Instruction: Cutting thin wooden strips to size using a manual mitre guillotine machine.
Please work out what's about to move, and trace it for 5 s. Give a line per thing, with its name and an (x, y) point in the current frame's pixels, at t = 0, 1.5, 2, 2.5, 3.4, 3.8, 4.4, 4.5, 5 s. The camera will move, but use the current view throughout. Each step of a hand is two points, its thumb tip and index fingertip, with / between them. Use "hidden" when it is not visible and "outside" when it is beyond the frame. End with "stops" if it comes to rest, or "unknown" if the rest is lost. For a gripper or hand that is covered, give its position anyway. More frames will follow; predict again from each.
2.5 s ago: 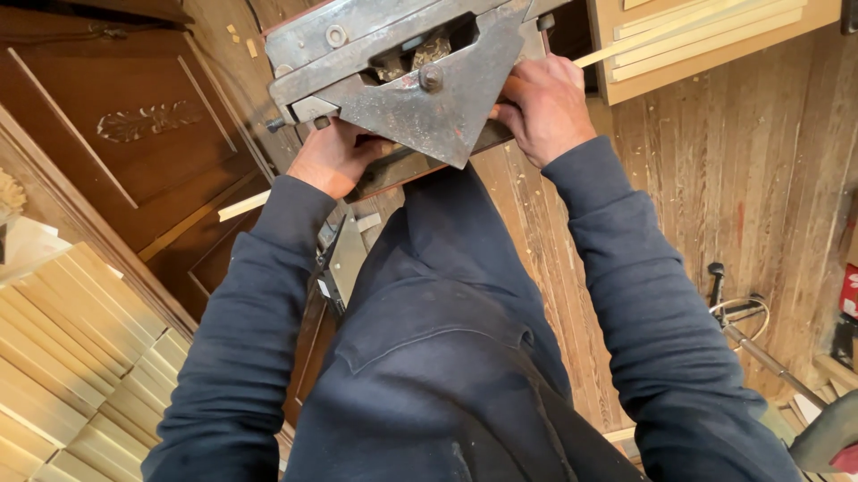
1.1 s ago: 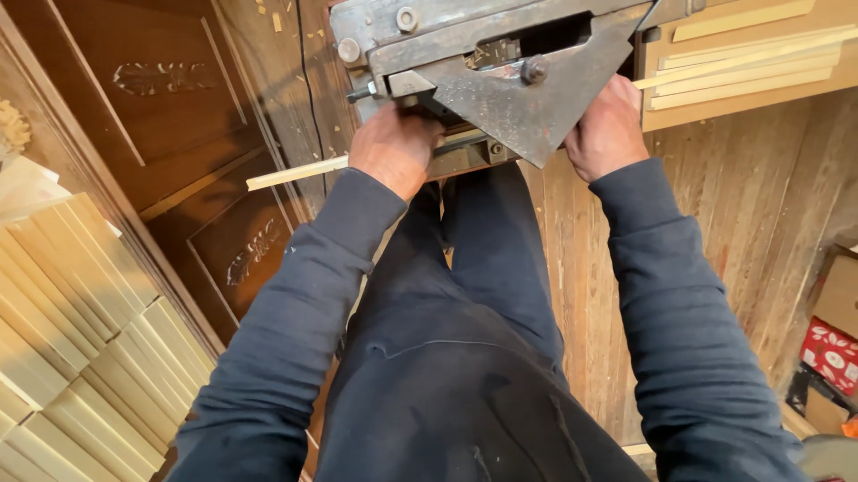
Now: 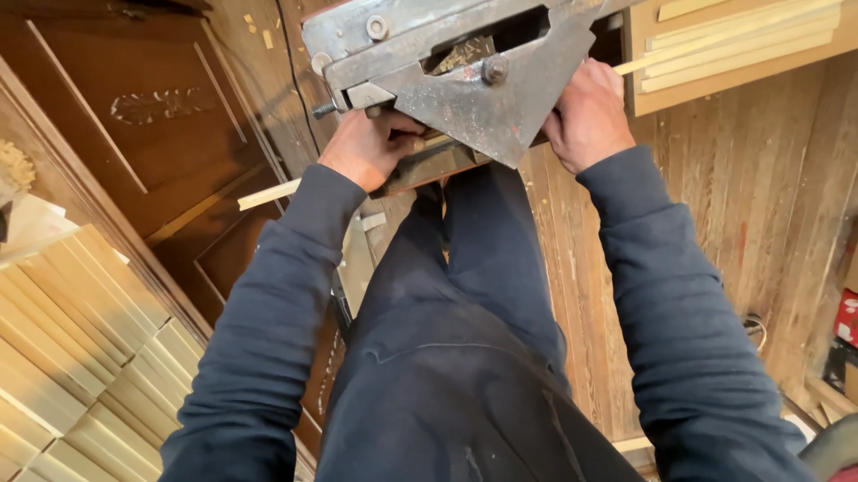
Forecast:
long thin wooden strip: (643, 62) (644, 63) (643, 64) (650, 54) (641, 60) (687, 73) (701, 46) (706, 43) (715, 41)
short mitred wooden slat: hidden hidden hidden hidden hidden (310, 187) (314, 178) (318, 165) (308, 174)
left hand: (414, 143)/(417, 128) (413, 141)/(413, 127) (418, 135)/(418, 128) (415, 136)/(417, 128) (410, 135)/(412, 128) (409, 141)/(415, 141) (412, 115)/(406, 120) (412, 129)/(410, 127) (408, 131)/(414, 126)

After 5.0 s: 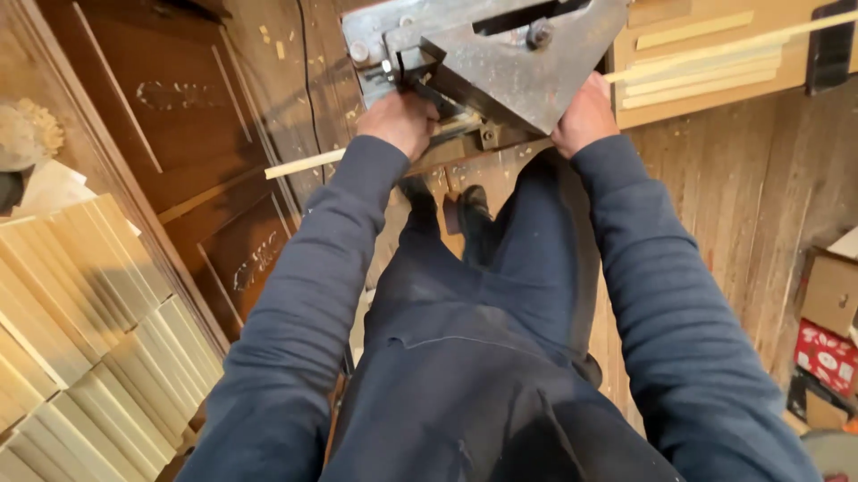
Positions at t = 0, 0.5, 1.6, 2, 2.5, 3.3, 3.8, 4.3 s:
long thin wooden strip: (684, 62) (738, 56) (750, 56) stops
small wooden strip piece: hidden hidden (571, 78) (610, 69) (627, 46) (494, 154) (492, 152) hidden
right hand: (545, 108)/(537, 85) (553, 96)/(547, 75) (589, 77)/(592, 73) (608, 69)/(609, 63) (644, 48)/(650, 43) (483, 155)/(479, 141) stops

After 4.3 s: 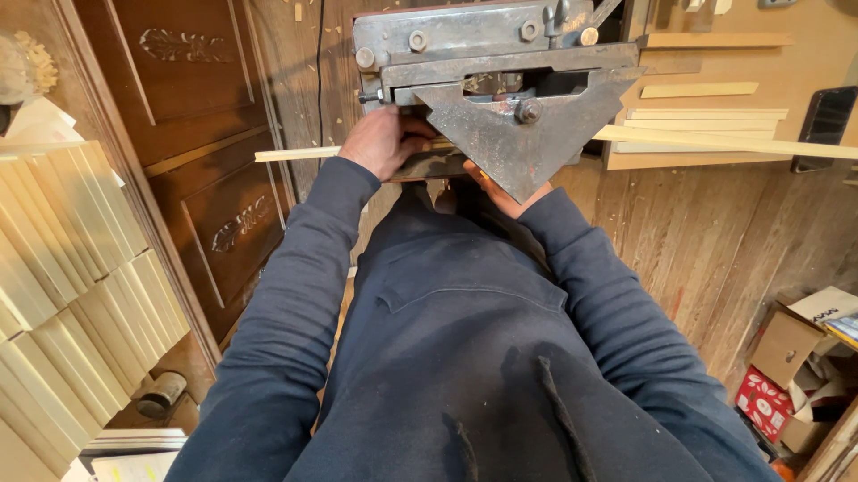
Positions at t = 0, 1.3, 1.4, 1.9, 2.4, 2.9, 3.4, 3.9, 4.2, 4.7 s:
short mitred wooden slat: (332, 153) (329, 158) (328, 149) (326, 154) (319, 153) (314, 159) (311, 156) (387, 148) (385, 145) (378, 148)
small wooden strip piece: hidden (425, 207) (425, 189) (423, 194) (404, 187) (409, 192) (408, 189) (416, 189) stops
left hand: (425, 145)/(428, 137) (421, 148)/(425, 140) (424, 146)/(426, 138) (421, 150)/(419, 137) (424, 146)/(422, 135) (424, 147)/(417, 131) (423, 144)/(406, 127) (374, 147)/(343, 143) (371, 152)/(359, 153) (366, 152)/(360, 151)
right hand: (474, 174)/(469, 163) (422, 193)/(438, 187) (422, 185)/(437, 181) (419, 185)/(432, 178) (404, 180)/(420, 167) (412, 186)/(413, 179) (407, 185)/(420, 183) (415, 183)/(429, 182) stops

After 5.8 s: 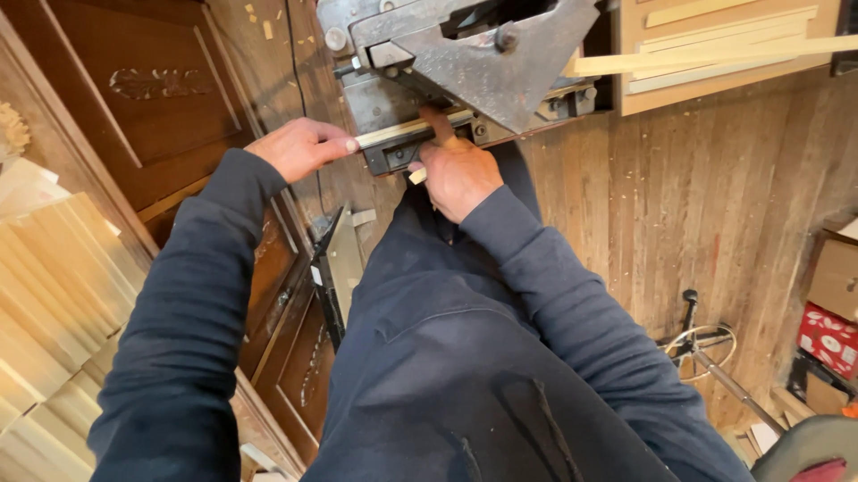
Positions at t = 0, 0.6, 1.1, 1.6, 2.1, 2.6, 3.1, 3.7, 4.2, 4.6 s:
short mitred wooden slat: (369, 139) (368, 136) (366, 136) (284, 191) (301, 213) (339, 234) (395, 252) (520, 325) (446, 276) (449, 270)
small wooden strip piece: (418, 175) (415, 173) (412, 172) (414, 181) (421, 184) (438, 186) (530, 239) (780, 382) (533, 270) (589, 291)
left hand: (353, 147)/(348, 150) (353, 147)/(350, 149) (349, 146)/(346, 148) (256, 201)/(305, 221) (280, 228)/(334, 236) (320, 252)/(374, 255) (374, 273)/(428, 272) (491, 306)/(470, 272) (500, 304)/(497, 234) (507, 291)/(508, 229)
right hand: (414, 174)/(430, 170) (412, 172)/(427, 169) (409, 171)/(427, 168) (408, 174)/(426, 163) (423, 175)/(433, 162) (452, 191)/(430, 158) outside/(710, 481) (717, 388)/(681, 375) (501, 301)/(536, 243) (504, 309)/(527, 240)

